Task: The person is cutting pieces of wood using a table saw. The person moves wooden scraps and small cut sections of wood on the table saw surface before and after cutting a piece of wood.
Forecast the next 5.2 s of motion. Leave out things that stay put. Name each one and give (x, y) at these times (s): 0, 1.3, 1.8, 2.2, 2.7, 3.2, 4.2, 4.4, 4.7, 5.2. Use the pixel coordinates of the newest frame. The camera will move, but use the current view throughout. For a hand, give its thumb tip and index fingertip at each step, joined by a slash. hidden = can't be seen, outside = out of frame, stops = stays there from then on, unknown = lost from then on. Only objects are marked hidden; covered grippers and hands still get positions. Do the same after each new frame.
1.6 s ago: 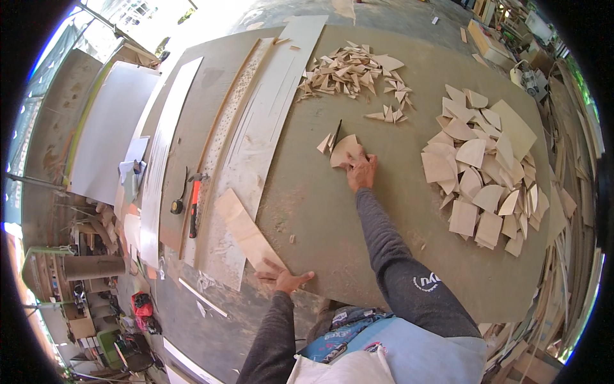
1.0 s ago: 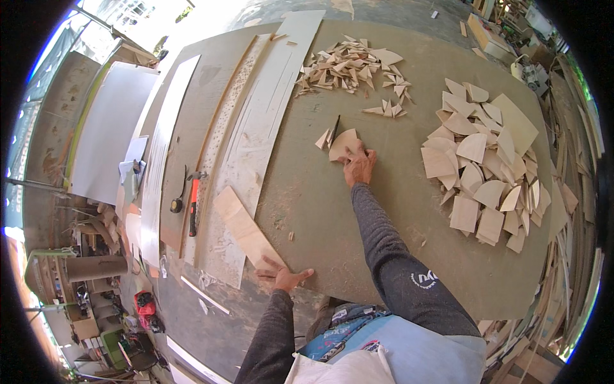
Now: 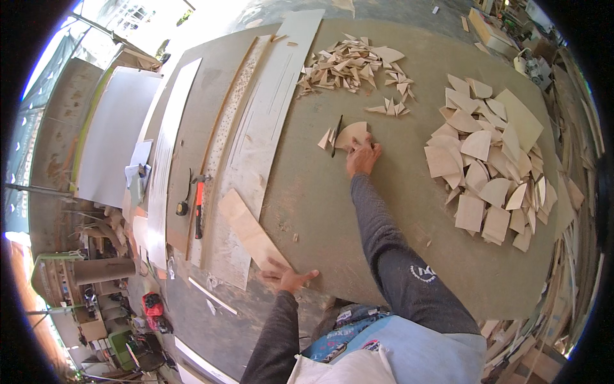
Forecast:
long rectangular wooden board: (252, 233) (252, 233) (252, 233) (252, 233) (251, 234) (282, 216) (302, 167) (308, 142) (316, 116) (236, 207)
quarter-circle wood piece: (352, 136) (349, 143) (350, 142) (351, 142) (360, 133) (401, 173) (394, 167) (395, 167) (392, 166) (397, 165)
small triangular wood offcuts: (326, 139) (326, 139) (326, 139) (326, 139) (326, 139) (326, 139) (332, 117) (341, 99) hidden hidden
left hand: (318, 272)/(266, 261) (318, 273)/(266, 262) (318, 273)/(266, 261) (318, 272)/(266, 261) (309, 266)/(265, 261) (296, 276)/(278, 254) (293, 224)/(285, 196) (297, 190)/(291, 164) (304, 157)/(298, 135) (246, 262)/(233, 244)
right hand: (347, 149)/(353, 139) (346, 157)/(351, 146) (347, 156)/(351, 145) (348, 156)/(351, 145) (354, 143)/(362, 136) (396, 188)/(402, 179) (392, 183)/(396, 174) (393, 181)/(398, 174) (389, 181)/(396, 173) (396, 175)/(414, 165)

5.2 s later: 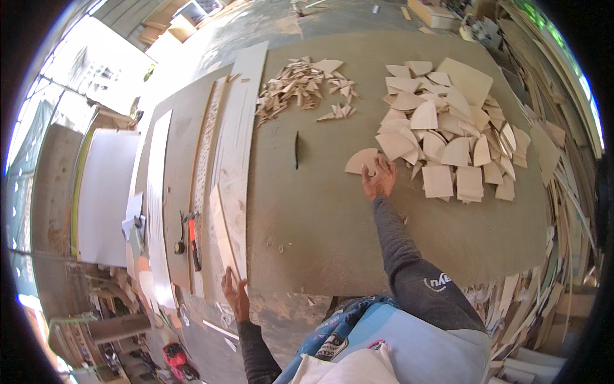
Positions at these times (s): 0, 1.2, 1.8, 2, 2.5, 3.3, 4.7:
long rectangular wooden board: (224, 233) (238, 260) stops
quarter-circle wood piece: (362, 162) (403, 109) stops
square wood piece: (437, 180) (434, 178) (391, 190) (353, 190) (341, 192) (312, 175) (310, 175)
left hand: (243, 281)/(228, 267) (270, 272)/(250, 276) (276, 271)/(257, 280) unknown
right hand: (360, 170)/(375, 156) (420, 186)/(440, 160) (374, 196)/(408, 180) (349, 189)/(382, 186) (360, 205)/(355, 186) (322, 191)/(322, 169) (317, 190)/(317, 169)

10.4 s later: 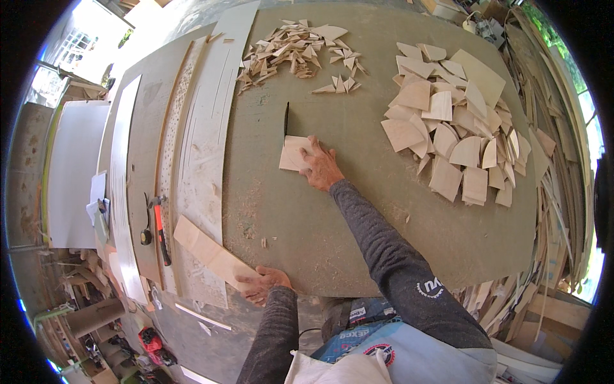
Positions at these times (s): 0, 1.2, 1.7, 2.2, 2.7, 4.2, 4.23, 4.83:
square wood piece: (297, 154) (295, 149) (295, 144) (296, 131) (297, 147) (340, 218) (343, 219) (374, 219)
thin wedge-shaped wood sliver: hidden hidden hidden (281, 139) (281, 139) (297, 238) (296, 237) hidden
left hand: (257, 270)/(235, 280) (256, 270)/(235, 280) (255, 269)/(234, 280) (256, 270)/(234, 280) (257, 271)/(235, 281) (311, 235)/(300, 217) (310, 234)/(301, 217) (254, 306)/(238, 298)
right hand: (304, 173)/(303, 151) (300, 168)/(301, 146) (300, 162)/(302, 140) (300, 148)/(301, 128) (299, 166)/(302, 144) (334, 240)/(350, 217) (339, 240)/(354, 217) (366, 237)/(380, 220)

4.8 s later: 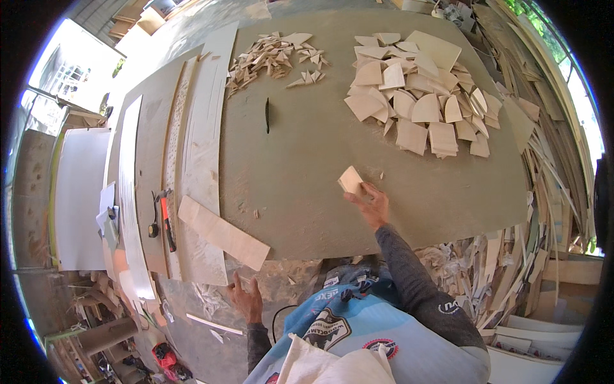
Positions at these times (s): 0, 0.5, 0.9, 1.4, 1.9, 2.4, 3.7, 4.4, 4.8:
square wood piece: (352, 181) (292, 158) (288, 147) (285, 136) stops
left hand: (252, 280)/(237, 273) (248, 230)/(225, 234) stops
right hand: (346, 196)/(360, 186) (287, 178)/(302, 155) (292, 166)/(295, 144) (293, 153)/(292, 132) (295, 151)/(292, 130) (294, 152)/(292, 130) (291, 152)/(291, 131) stops

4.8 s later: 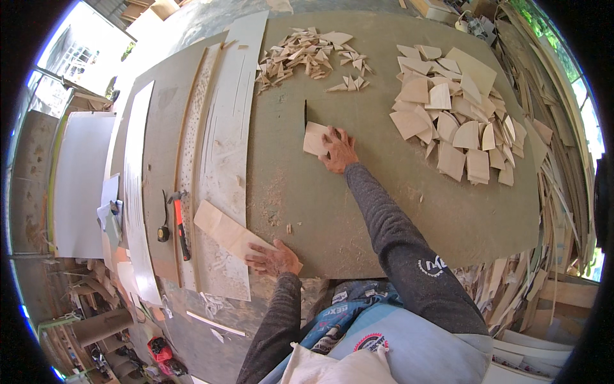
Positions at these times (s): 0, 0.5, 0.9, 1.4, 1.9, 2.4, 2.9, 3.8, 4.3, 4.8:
right hand: (323, 159)/(325, 138) (321, 157)/(324, 136) (320, 159)/(324, 138) (320, 158)/(323, 137) (319, 158)/(323, 137) (319, 160)/(324, 139) (317, 157)/(323, 136) (318, 153)/(322, 133) (323, 150)/(321, 134) (322, 145)/(322, 131)

